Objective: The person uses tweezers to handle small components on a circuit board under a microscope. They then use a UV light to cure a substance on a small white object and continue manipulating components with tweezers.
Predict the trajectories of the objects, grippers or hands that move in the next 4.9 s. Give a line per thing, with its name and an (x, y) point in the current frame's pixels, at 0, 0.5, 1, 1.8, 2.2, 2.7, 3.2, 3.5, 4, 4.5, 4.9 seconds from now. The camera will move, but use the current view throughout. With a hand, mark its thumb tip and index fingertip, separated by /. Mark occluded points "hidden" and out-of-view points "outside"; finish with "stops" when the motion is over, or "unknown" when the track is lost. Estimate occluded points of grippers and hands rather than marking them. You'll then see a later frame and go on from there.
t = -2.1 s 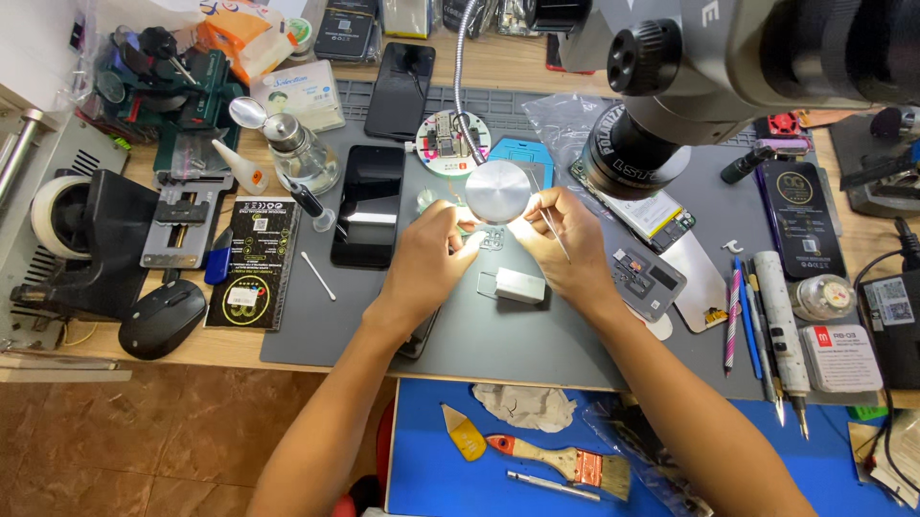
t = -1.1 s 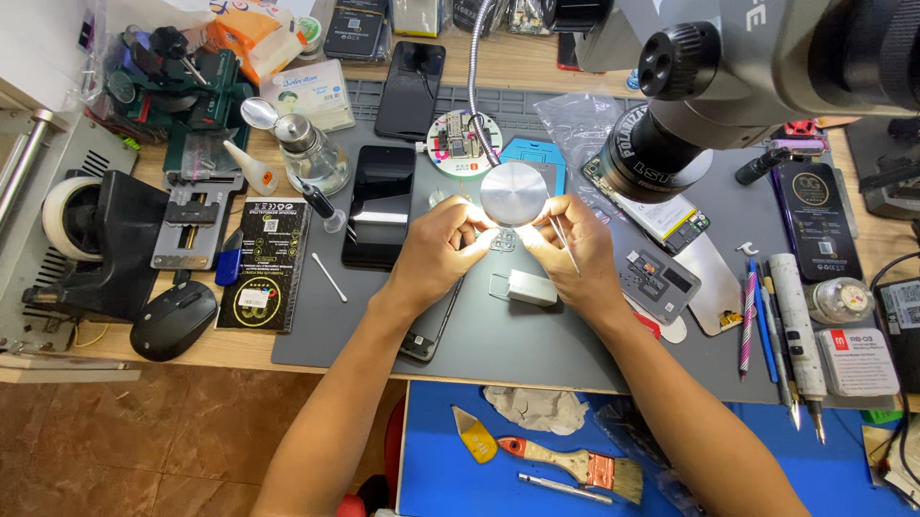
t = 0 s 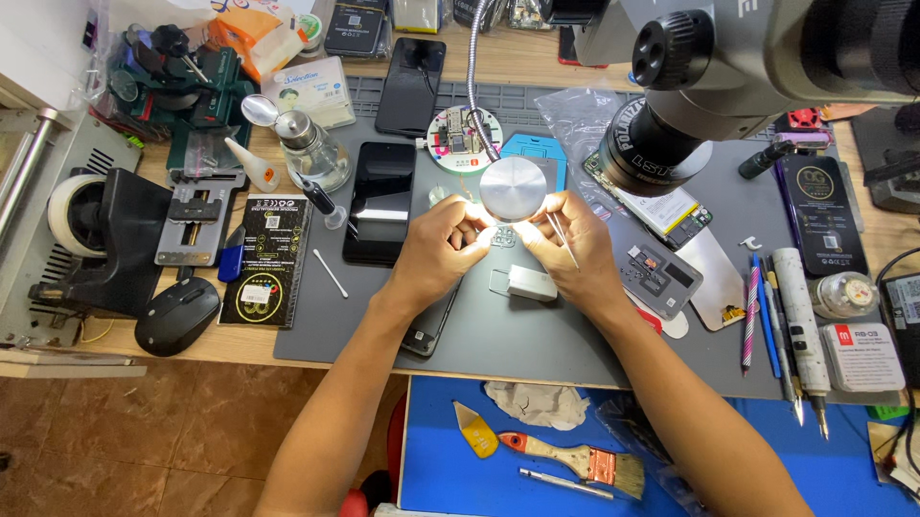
metal tweezers: (561, 234) (561, 234) (560, 234) (561, 234) (601, 244) (611, 255) (614, 264) (582, 309) (556, 316) (567, 289) (560, 232)
tiny thin phone component: hidden hidden hidden (472, 286) (472, 286) (476, 286) (482, 287) (485, 287) (509, 300) (505, 278) (502, 226)
left hand: (488, 236)/(486, 228) (490, 237)/(485, 228) (490, 237)/(486, 229) (487, 234)/(483, 225) (465, 279)/(467, 278) (474, 292)/(465, 292) (481, 286)/(474, 289) (480, 272)/(484, 269) (502, 285)/(499, 286) (488, 274)/(496, 263) (487, 245)/(492, 229)
right hand: (525, 232)/(540, 221) (527, 230)/(540, 221) (525, 234)/(541, 221) (528, 231)/(540, 220) (567, 246)/(576, 238) (580, 253)/(587, 246) (580, 259)/(588, 252) (537, 306)/(555, 300) (511, 317)/(528, 319) (530, 290)/(544, 291) (530, 241)/(539, 230)

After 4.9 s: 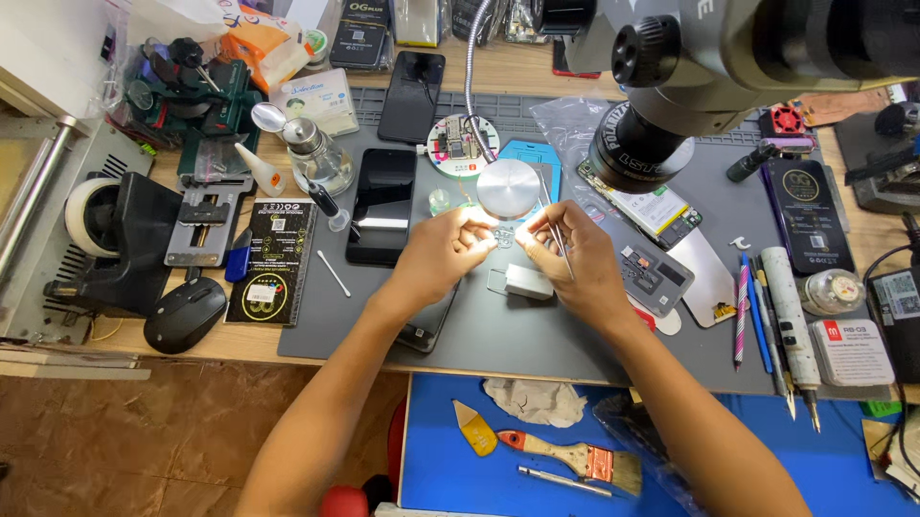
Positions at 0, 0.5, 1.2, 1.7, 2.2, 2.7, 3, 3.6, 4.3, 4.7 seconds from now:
metal tweezers: (555, 230) (544, 231) (573, 220) (597, 202) (594, 206) (584, 207) (579, 209) stops
right hand: (526, 239)/(534, 228) (518, 234)/(532, 224) (550, 207)/(541, 193) (574, 198)/(558, 197) (558, 203)/(556, 204) (560, 199)/(555, 212) (549, 210)/(552, 208) (543, 215)/(549, 209) stops

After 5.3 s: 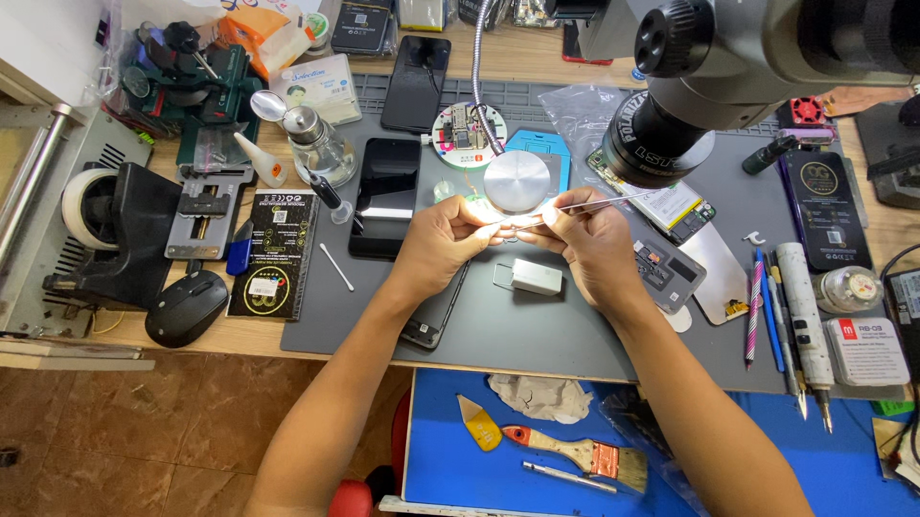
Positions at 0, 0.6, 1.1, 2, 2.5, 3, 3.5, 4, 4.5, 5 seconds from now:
metal tweezers: (582, 205) (583, 207) (582, 207) (582, 207) (582, 207) (626, 198) (671, 255) (603, 348) (577, 361) (577, 357)
black syringe with clear plunger: (326, 192) (326, 192) (326, 192) (326, 192) (326, 192) (326, 192) (301, 205) (460, 373) stops
tiny thin phone component: (505, 224) (505, 224) (505, 224) (504, 224) (504, 224) (498, 274) (490, 332) (481, 404) stops
left hand: (496, 232)/(490, 225) (499, 233)/(492, 224) (499, 233)/(491, 225) (498, 234)/(490, 225) (498, 233)/(490, 226) (398, 235)/(387, 234) (328, 209)/(323, 213) (475, 406)/(460, 407) stops
right hand: (549, 210)/(557, 205) (547, 211)/(556, 205) (549, 211)/(557, 206) (548, 211)/(556, 205) (548, 211)/(556, 206) (585, 199)/(589, 194) (625, 247)/(631, 245) (547, 344)/(555, 337) (522, 358)/(526, 349) (520, 353)/(523, 345)

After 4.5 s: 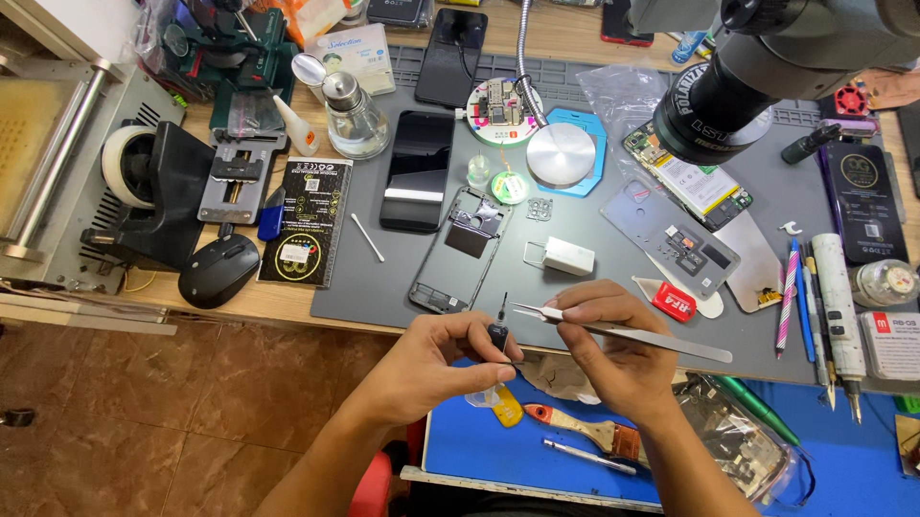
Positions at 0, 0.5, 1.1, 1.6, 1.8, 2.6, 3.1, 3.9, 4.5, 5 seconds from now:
metal tweezers: (624, 332) (622, 329) (621, 328) (631, 322) (636, 317) (678, 302) (717, 285) (630, 169) (633, 177) (632, 179)
black syringe with clear plunger: (497, 339) (498, 342) (498, 344) (348, 203) (334, 176) (356, 162) (363, 168) stops
tiny thin phone component: (517, 371) (518, 373) (517, 376) hidden hidden hidden hidden (554, 197) stops
left hand: (511, 374)/(496, 372) (512, 378)/(498, 375) (511, 382)/(494, 379) (387, 221)/(377, 220) (366, 184)/(356, 182) (385, 180)/(377, 176) (371, 204)/(368, 207) (547, 203)/(538, 203) stops
right hand: (566, 328)/(570, 319) (562, 323)/(567, 315) (563, 323)/(569, 316) (572, 309)/(587, 302) (578, 305)/(592, 297) (626, 286)/(640, 280) (657, 264)/(671, 258) (603, 177)/(605, 172) (598, 183)/(601, 177) (597, 184)/(600, 179)

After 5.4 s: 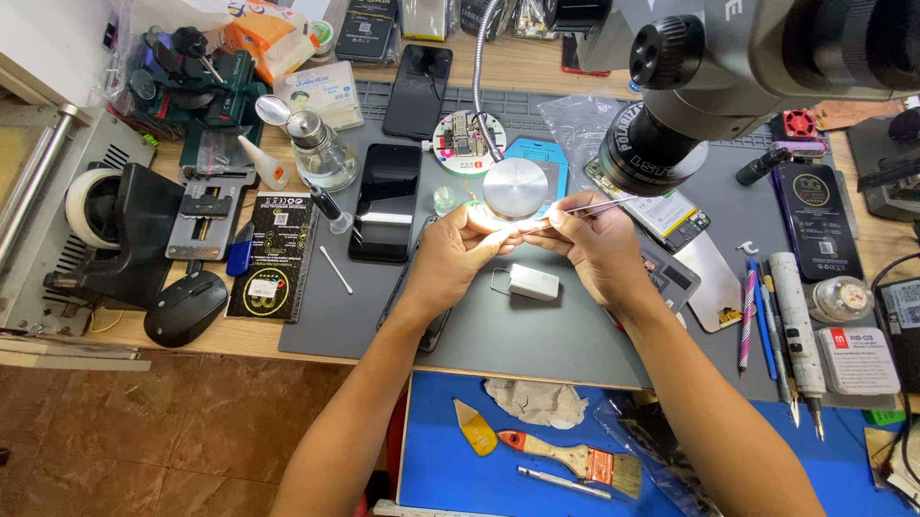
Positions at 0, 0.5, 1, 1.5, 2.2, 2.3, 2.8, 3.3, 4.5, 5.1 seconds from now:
metal tweezers: (586, 208) (586, 207) (587, 206) (586, 207) (593, 203) (593, 204) (595, 203) (606, 202) (794, 301) (780, 335)
right hand: (553, 214)/(558, 208) (554, 214)/(558, 208) (553, 214)/(559, 207) (554, 213)/(559, 208) (566, 205)/(568, 201) (569, 204)/(570, 199) (569, 203)/(571, 197) (572, 202)/(574, 197) (795, 335)/(805, 325) (743, 340)/(770, 331)

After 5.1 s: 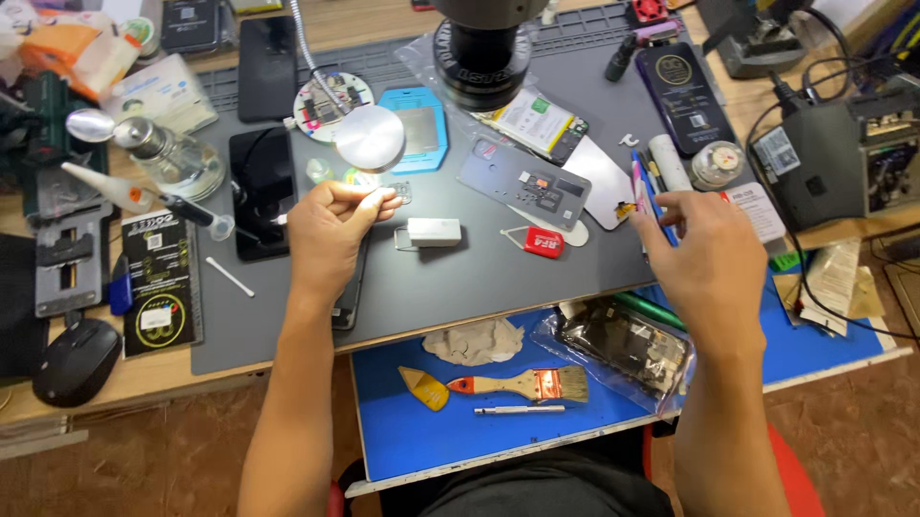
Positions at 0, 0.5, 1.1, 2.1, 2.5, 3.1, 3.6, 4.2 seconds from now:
metal tweezers: (660, 212) (653, 247) stops
small white UV lamp: (434, 231) (431, 233) (447, 191) (469, 197) (479, 225) (454, 211) stops
tiny thin phone component: (385, 190) (381, 192) (410, 218) (418, 221) stops
left hand: (383, 194)/(374, 194) (374, 196)/(366, 195) (408, 228)/(404, 220) (406, 228)/(407, 229) (400, 235)/(409, 234) (408, 231)/(412, 229) stops
right hand: (632, 227)/(651, 211) (428, 245)/(412, 221) (440, 217)/(440, 170) (456, 214)/(466, 171) (461, 236)/(470, 192) (438, 222)/(440, 184) stops

